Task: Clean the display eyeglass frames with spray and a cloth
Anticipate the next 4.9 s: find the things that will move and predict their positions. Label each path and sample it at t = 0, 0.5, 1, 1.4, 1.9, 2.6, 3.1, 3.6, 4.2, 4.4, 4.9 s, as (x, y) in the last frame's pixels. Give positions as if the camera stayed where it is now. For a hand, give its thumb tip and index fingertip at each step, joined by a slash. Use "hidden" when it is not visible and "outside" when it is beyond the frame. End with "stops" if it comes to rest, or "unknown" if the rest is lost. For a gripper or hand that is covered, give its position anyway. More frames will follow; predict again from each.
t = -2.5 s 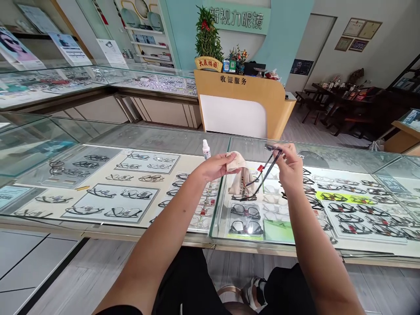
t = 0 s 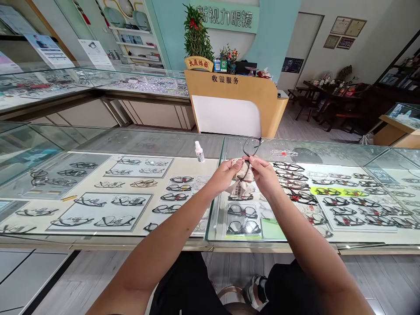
black-framed eyeglasses: (249, 158) (248, 157) (252, 155) (250, 156) (249, 156) (268, 141) (245, 154) (234, 170) (240, 170) (240, 169) (238, 174)
beige cleaning cloth: (243, 179) (243, 177) (243, 173) (243, 173) (243, 176) (235, 167) (238, 171) (236, 171) (235, 165) (235, 165) (233, 169)
left hand: (244, 161)/(249, 165) (252, 169)/(250, 164) (253, 175)/(252, 166) (246, 162)/(247, 167) (252, 169)/(248, 167) (229, 148)/(233, 154) (234, 154)/(244, 163) (235, 156)/(239, 163) (235, 155)/(235, 159) (235, 154)/(236, 157) (239, 159)/(236, 160)
right hand: (250, 158)/(247, 161) (249, 157)/(243, 160) (255, 154)/(249, 157) (252, 157)/(248, 158) (251, 157)/(247, 161) (266, 151)/(263, 151) (252, 161)/(243, 159) (243, 170)/(232, 169) (242, 164)/(240, 169) (242, 166)/(238, 168) (240, 169)/(237, 173)

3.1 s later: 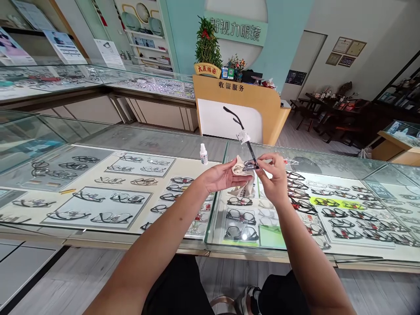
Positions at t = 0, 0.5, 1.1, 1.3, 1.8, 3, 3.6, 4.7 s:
black-framed eyeglasses: (251, 159) (239, 174) (244, 174) (244, 174) (242, 178) (246, 175) (246, 174) (242, 175)
left hand: (239, 159)/(247, 168) (240, 161)/(243, 167) (241, 160)/(240, 164) (240, 159)/(240, 162) (244, 164)/(240, 164) (246, 170)/(241, 165) (244, 161)/(237, 168) (246, 162)/(239, 165)
right hand: (257, 167)/(248, 164) (248, 175)/(237, 173) (246, 169)/(244, 173) (246, 171)/(242, 172) (245, 173)/(240, 177) (248, 170)/(246, 175) (247, 171)/(245, 176) (245, 171)/(242, 177)

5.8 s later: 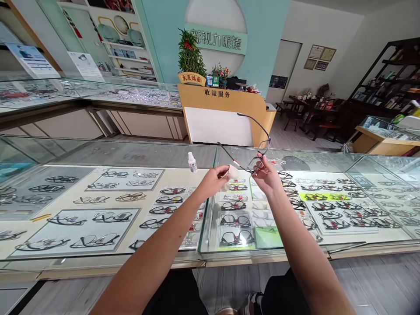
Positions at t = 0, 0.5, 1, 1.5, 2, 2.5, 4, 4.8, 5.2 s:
black-framed eyeglasses: (259, 156) (257, 156) (247, 159) (243, 162) (247, 169) (286, 177) hidden hidden hidden
left hand: (235, 177)/(235, 172) (236, 176)/(237, 166) (234, 173)/(234, 172) (230, 172)/(232, 171) (227, 174)/(225, 170) (221, 172)/(223, 155) unknown
right hand: (262, 154)/(259, 155) (260, 156)/(257, 156) (251, 161)/(246, 160) (266, 157)/(264, 157) (272, 161)/(261, 157) (366, 178)/(333, 156) unknown

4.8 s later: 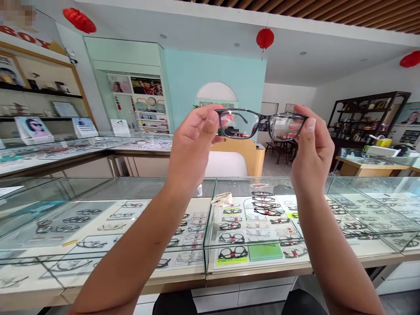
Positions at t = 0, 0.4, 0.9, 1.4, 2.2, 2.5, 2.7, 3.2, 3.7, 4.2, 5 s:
black-framed eyeglasses: (262, 125) (258, 128) (245, 146) (234, 171) (233, 184) (232, 186) (231, 189) (230, 192) (233, 186) (232, 186) (257, 172)
left hand: (217, 110)/(224, 113) (215, 116)/(222, 117) (216, 138)/(221, 137) (218, 167)/(224, 168) (222, 180)/(226, 182) (221, 180)/(225, 183) (223, 181)/(227, 185) (227, 185)/(229, 190) (228, 186)/(227, 190) (233, 187)/(232, 191) (254, 172)/(253, 173)
right hand: (310, 124)/(296, 107) (303, 124)/(294, 117) (276, 143)/(270, 139) (249, 167)/(247, 167) (244, 181)/(240, 185) (244, 184)/(240, 184) (241, 185)/(238, 185) (232, 195)/(234, 195) (233, 189)/(236, 191) (232, 190)/(231, 191) (231, 198)/(232, 200)

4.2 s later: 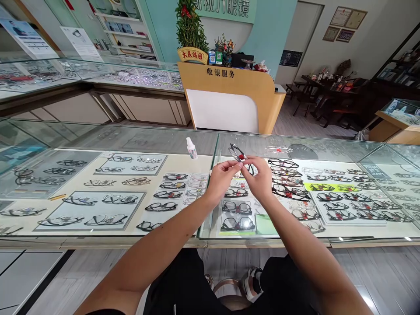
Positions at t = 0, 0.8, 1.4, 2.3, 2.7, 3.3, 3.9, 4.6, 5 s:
black-framed eyeglasses: (242, 159) (293, 137) (286, 153) (282, 157) stops
clear pink-tinted eyeglasses: (280, 150) (280, 150) (280, 150) (279, 150) (281, 139) (230, 151) (240, 158) stops
left hand: (245, 163)/(241, 166) (284, 135)/(280, 136) (281, 153)/(282, 152) (278, 149)/(279, 147) (278, 138)/(279, 139) (232, 149)/(230, 152) (238, 160)/(236, 160) (239, 161)/(237, 161) (236, 159)/(234, 163)
right hand: (241, 165)/(240, 166) (239, 173)/(239, 174) (236, 177)/(233, 177) (240, 179)/(236, 181) unknown

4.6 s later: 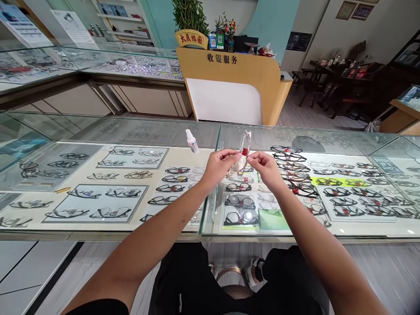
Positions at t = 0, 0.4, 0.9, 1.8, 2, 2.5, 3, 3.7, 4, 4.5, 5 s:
clear pink-tinted eyeglasses: (243, 153) (242, 151) (246, 148) (249, 145) (242, 139) (224, 128) (243, 146) (253, 146) (259, 142) (228, 151) (211, 157)
small white spray bottle: (192, 141) (192, 141) (192, 141) (192, 141) (192, 141) (192, 141) (192, 141) (191, 141) (189, 133) (214, 153) (229, 157)
left hand: (243, 155)/(241, 155) (239, 153)/(237, 156) (242, 157)/(238, 159) (243, 156)/(241, 158) (237, 149)/(235, 150) (227, 141)/(225, 141) (247, 156)/(248, 155) (200, 145)/(194, 139) (201, 136)/(197, 135) (209, 129)/(220, 160) (235, 149)/(230, 164)
right hand: (247, 158)/(249, 162) (254, 153)/(255, 157) (270, 147)/(274, 141) (258, 159)/(258, 143) (259, 155)/(260, 148) (260, 151)/(263, 145) (241, 164)/(239, 148) (255, 158)/(248, 151) (260, 156)/(249, 151) (250, 160)/(239, 160) (242, 166)/(231, 171)

